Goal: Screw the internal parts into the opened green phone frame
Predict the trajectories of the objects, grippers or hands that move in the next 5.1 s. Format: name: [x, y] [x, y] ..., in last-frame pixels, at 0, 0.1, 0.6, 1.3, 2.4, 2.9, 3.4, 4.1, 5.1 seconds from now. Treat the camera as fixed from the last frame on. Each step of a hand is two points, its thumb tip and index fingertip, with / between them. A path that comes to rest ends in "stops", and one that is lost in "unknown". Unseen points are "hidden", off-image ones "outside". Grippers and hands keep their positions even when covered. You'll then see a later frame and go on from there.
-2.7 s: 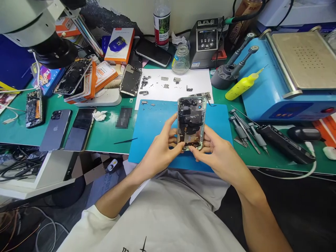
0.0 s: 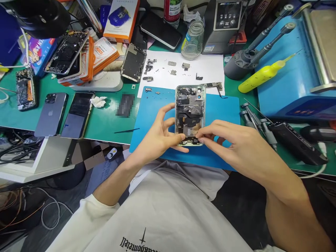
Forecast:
opened green phone frame: [190, 115] [190, 116] [185, 116] [188, 118] [155, 114] [156, 112] [155, 112] [133, 114] [164, 105]
gray precision screwdriver: [248, 120] [248, 120] [248, 120] [248, 120] [254, 117] [257, 121] [256, 117] [244, 93] [223, 106]
left hand: [193, 134]/[177, 103] [192, 133]/[178, 104] [196, 134]/[180, 110] [201, 140]/[184, 108] [159, 123]/[145, 106] [157, 123]/[138, 102] [158, 124]/[137, 103] [132, 124]/[141, 129] [176, 121]/[179, 119]
right hand: [201, 137]/[198, 137] [202, 137]/[197, 138] [198, 143]/[192, 143] [199, 145]/[195, 145] [248, 117]/[253, 118] [250, 119]/[257, 113] [252, 118]/[263, 108] [240, 94]/[260, 75] [230, 93]/[233, 81]

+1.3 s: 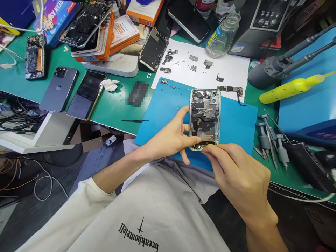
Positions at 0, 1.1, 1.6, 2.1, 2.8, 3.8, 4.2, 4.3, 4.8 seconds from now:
opened green phone frame: [205, 119] [169, 108] [170, 107] [170, 106] [147, 105] [183, 101] [191, 99] stops
gray precision screwdriver: [264, 139] [276, 130] [281, 134] [281, 130] [279, 101] [250, 111] [221, 112] [220, 113] [218, 113]
left hand: [219, 145]/[200, 109] [174, 119]/[159, 98] [171, 118]/[153, 93] [171, 120]/[151, 94] [145, 115]/[152, 121] [195, 121]/[195, 118] [201, 120]/[201, 122] [201, 119]/[201, 121] [200, 118]/[202, 117]
right hand: [210, 149]/[207, 149] [268, 130]/[272, 132] [272, 133]/[280, 127] [274, 132]/[289, 124] [273, 103]/[300, 86] [265, 100]/[266, 88] [233, 103]/[231, 95] [232, 103]/[230, 95] [228, 105]/[227, 94]

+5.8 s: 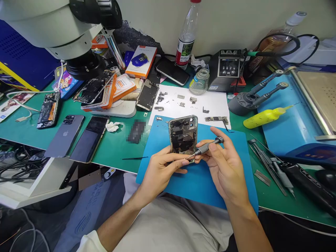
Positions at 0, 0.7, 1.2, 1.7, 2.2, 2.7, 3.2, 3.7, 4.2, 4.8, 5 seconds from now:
opened green phone frame: [183, 138] [182, 139] [182, 138] [183, 137] [188, 136] stops
gray precision screwdriver: [205, 148] [212, 148] [199, 148] [214, 147] stops
left hand: [191, 158]/[193, 156] [183, 150]/[188, 158] [183, 151]/[187, 159] [186, 155]/[193, 156] [190, 158]/[195, 153] [189, 157]/[195, 152] [188, 158]/[194, 155] [188, 159]/[195, 155] [189, 158]/[195, 152] stops
right hand: [210, 142]/[209, 128] [208, 146]/[221, 135] [195, 149]/[202, 132] [212, 142]/[227, 135] [207, 142]/[226, 137] [209, 143]/[226, 142] [210, 143]/[227, 137] [210, 143]/[227, 136] stops

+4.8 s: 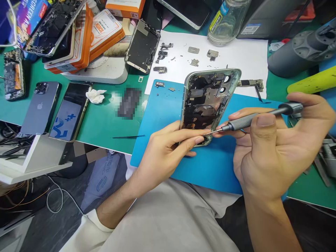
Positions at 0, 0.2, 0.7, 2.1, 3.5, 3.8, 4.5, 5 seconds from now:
opened green phone frame: [208, 104] [208, 104] [200, 105] [204, 103] [204, 120] [206, 118] [203, 112] [206, 112]
gray precision screwdriver: [252, 120] [252, 119] [257, 127] [208, 123] [209, 129] [212, 123] [217, 123] [220, 127]
left hand: [203, 138]/[215, 128] [204, 139]/[215, 129] [194, 132]/[200, 140] [191, 130]/[195, 141] [208, 137]/[193, 138] [206, 137]/[194, 139] [193, 131]/[193, 141] [199, 133]/[196, 141]
right hand: [253, 115]/[285, 97] [253, 114]/[286, 97] [257, 125]/[304, 96] [213, 118]/[204, 92] [207, 110]/[210, 103] [211, 112]/[212, 99] [201, 116]/[215, 103] [211, 114]/[220, 105]

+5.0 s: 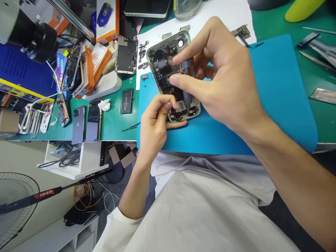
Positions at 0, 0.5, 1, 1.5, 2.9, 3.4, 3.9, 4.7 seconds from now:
opened green phone frame: [173, 77] [173, 79] [180, 75] [182, 72] [176, 74] [170, 73] [168, 74] [172, 77]
gray precision screwdriver: [187, 84] [246, 59] [215, 58] [210, 63] hidden [187, 82] [182, 85] [176, 85]
left hand: [175, 98]/[178, 108] [182, 102]/[190, 106] [190, 107]/[194, 101] [190, 108]/[194, 98] [181, 114]/[173, 98] [177, 110]/[173, 97] [176, 109]/[174, 97] [177, 111]/[172, 104]
right hand: [175, 76]/[175, 64] [223, 49]/[234, 28] [211, 62]/outside [212, 66]/[214, 13] unknown

